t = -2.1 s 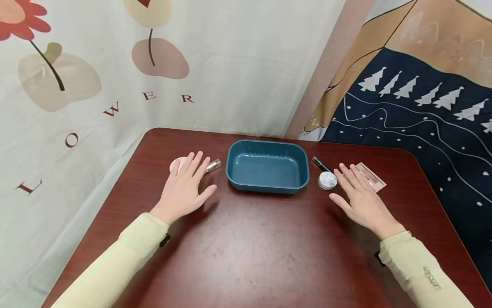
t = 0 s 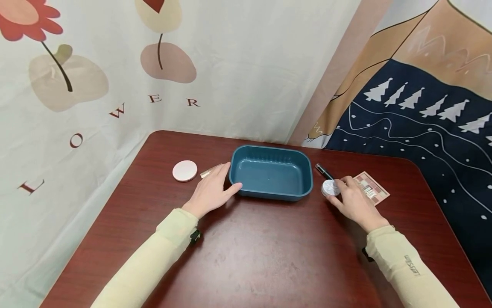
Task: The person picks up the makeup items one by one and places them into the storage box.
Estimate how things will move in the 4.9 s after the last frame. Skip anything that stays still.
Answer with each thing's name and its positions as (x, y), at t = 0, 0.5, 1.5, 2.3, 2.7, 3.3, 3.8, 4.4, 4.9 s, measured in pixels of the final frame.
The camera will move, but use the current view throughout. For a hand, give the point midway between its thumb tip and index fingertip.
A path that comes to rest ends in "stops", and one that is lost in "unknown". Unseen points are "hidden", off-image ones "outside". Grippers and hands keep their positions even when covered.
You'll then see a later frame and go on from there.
small round silver-lidded jar: (331, 188) (331, 188) (330, 188) (328, 183) (326, 180) (321, 175) (315, 174) (308, 175) (300, 176)
right hand: (326, 189) (325, 190) (324, 188) (324, 181) (320, 179) (315, 175) (309, 173) (300, 174) (292, 177)

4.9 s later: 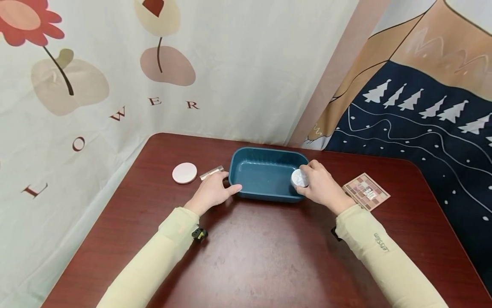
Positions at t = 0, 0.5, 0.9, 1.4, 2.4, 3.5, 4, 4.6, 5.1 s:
small round silver-lidded jar: (300, 178) (295, 180) (292, 182) (291, 184) stops
right hand: (292, 178) (286, 180) (283, 182) (282, 185) (283, 187) (287, 182) (293, 179) (303, 177) (310, 176)

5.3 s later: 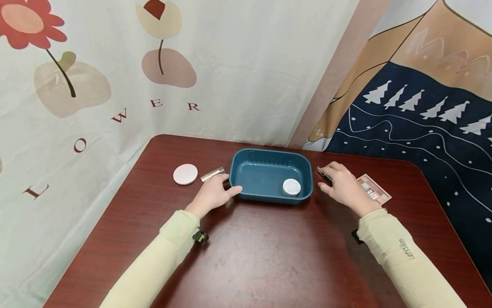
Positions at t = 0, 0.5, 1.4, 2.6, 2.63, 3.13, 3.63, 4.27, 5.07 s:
right hand: (314, 177) (320, 178) (325, 181) (327, 184) (327, 184) (327, 184) (328, 185) (325, 185) (323, 183)

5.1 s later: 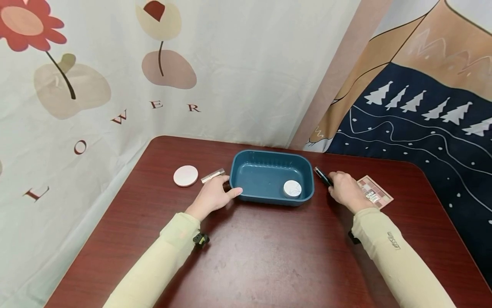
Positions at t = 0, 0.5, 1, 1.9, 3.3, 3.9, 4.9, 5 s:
black mascara tube: (325, 179) (325, 174) (322, 171) (315, 168) (294, 170) (288, 175) (283, 180) (283, 180)
right hand: (324, 184) (324, 179) (323, 176) (315, 173) (295, 172) (288, 174) (283, 176) (282, 176)

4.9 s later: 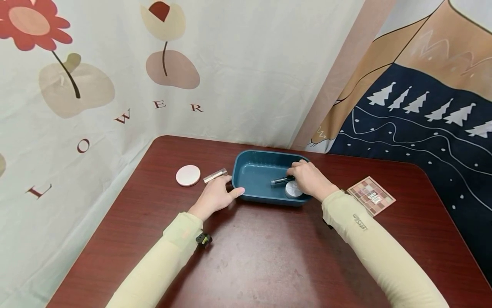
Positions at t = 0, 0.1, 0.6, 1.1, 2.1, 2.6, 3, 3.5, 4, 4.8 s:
right hand: (285, 176) (284, 177) (284, 177) (286, 178) (297, 174) (307, 170) (317, 170) (330, 173) (340, 178) (348, 183)

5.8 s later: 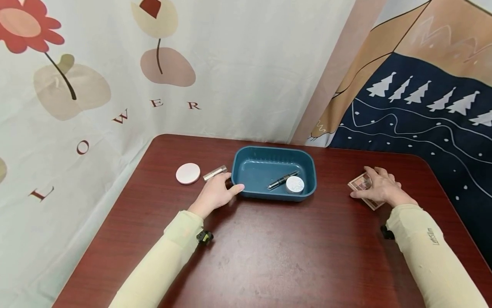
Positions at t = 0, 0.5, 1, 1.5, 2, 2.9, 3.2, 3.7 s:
eyeshadow palette: (371, 191) (372, 191) (370, 190) (364, 187) (358, 183) (344, 172) (338, 169) (323, 166)
right hand: (354, 181) (356, 183) (356, 183) (350, 179) (345, 176) (333, 165) (328, 162) (312, 159)

